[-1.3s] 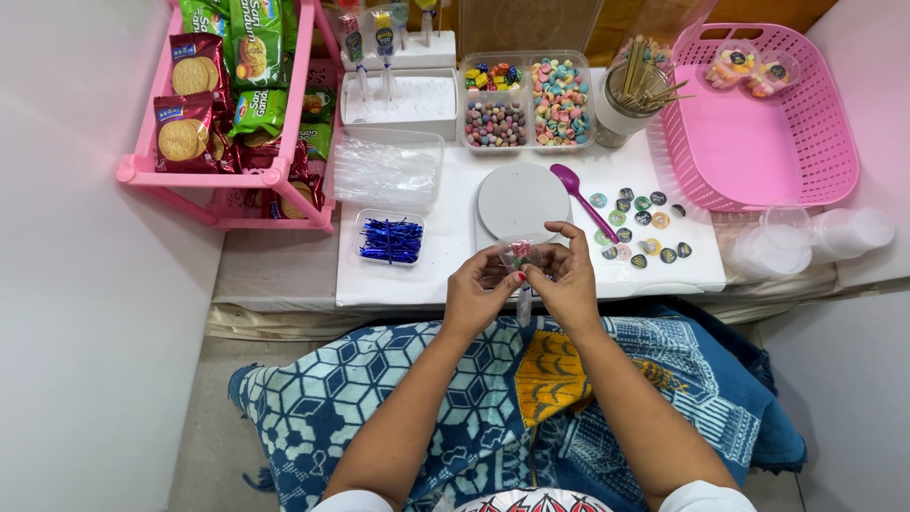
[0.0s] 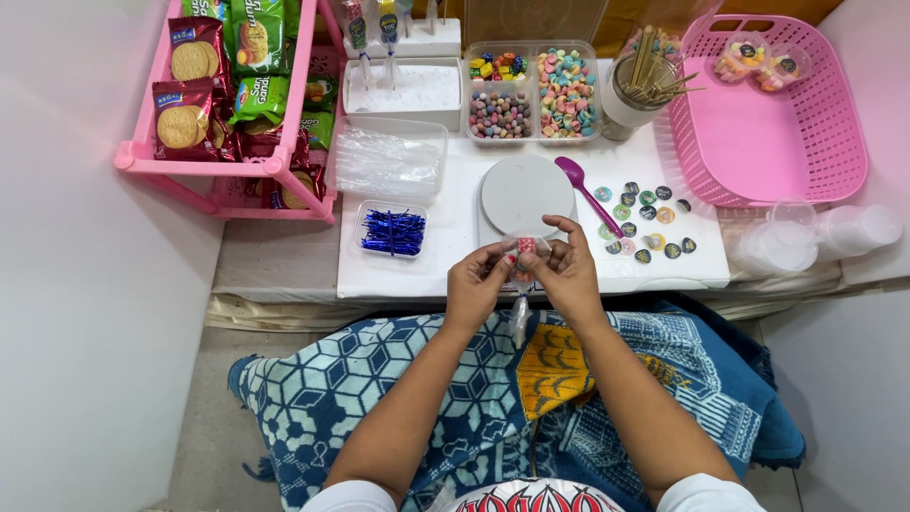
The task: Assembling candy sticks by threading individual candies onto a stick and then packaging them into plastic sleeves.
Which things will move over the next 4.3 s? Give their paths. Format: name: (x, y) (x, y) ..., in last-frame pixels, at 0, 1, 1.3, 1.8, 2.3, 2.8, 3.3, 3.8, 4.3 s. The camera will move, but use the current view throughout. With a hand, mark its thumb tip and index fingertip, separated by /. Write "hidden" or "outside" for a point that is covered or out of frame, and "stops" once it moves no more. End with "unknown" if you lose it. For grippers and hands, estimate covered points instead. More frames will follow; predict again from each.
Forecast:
left hand: (513, 258)/(513, 242) (527, 273)/(506, 244) (526, 272)/(507, 243) (525, 280)/(516, 253) (524, 276)/(519, 252) (518, 262)/(519, 254) (517, 262)/(516, 256) (514, 261)/(510, 258) (514, 258)/(513, 266)
right hand: (518, 255)/(545, 215) (524, 258)/(530, 234) (524, 258)/(528, 252) (536, 251)/(534, 252) (530, 254)/(526, 246) (521, 262)/(515, 240) (522, 260)/(542, 215) (521, 260)/(535, 223) (513, 270)/(530, 227)

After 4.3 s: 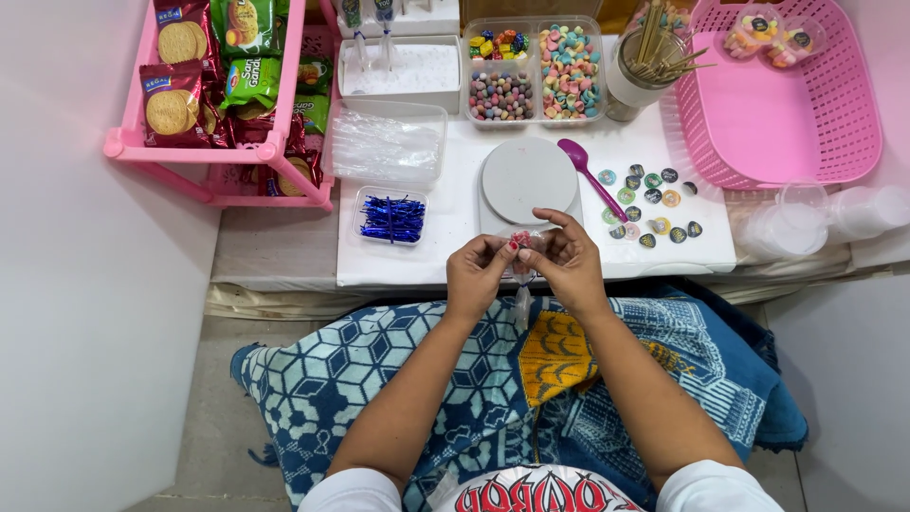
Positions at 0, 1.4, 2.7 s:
candy stick in clear plastic sleeve: (520, 266) (536, 258) (541, 244)
left hand: (517, 243)/(516, 251) (532, 256)/(525, 242) (549, 272)/(516, 230)
right hand: (516, 255)/(534, 211) (527, 242)/(553, 202) (546, 228)/(544, 221)

